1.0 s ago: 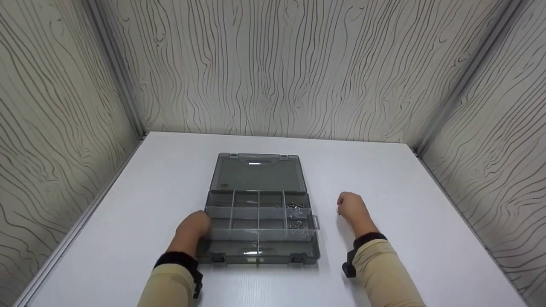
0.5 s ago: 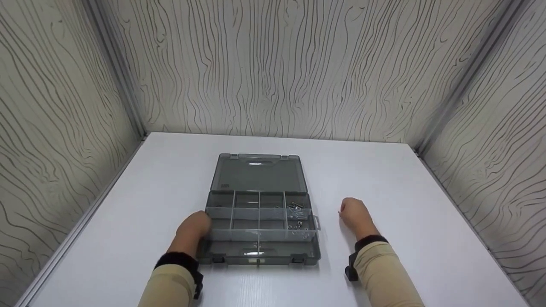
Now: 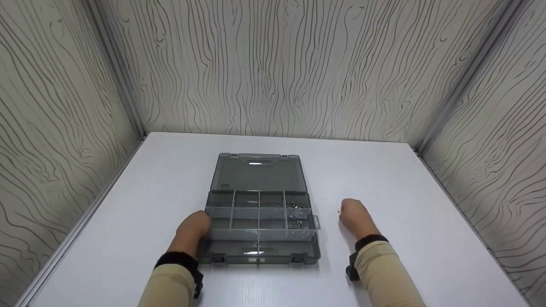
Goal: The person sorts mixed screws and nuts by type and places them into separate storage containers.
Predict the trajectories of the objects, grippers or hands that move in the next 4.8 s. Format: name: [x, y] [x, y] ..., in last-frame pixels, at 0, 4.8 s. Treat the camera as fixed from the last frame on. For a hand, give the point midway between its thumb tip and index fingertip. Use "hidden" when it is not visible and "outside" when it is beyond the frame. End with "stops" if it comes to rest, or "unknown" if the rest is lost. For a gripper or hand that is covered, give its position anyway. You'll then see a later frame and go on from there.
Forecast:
right hand: [349, 222] [298, 208]

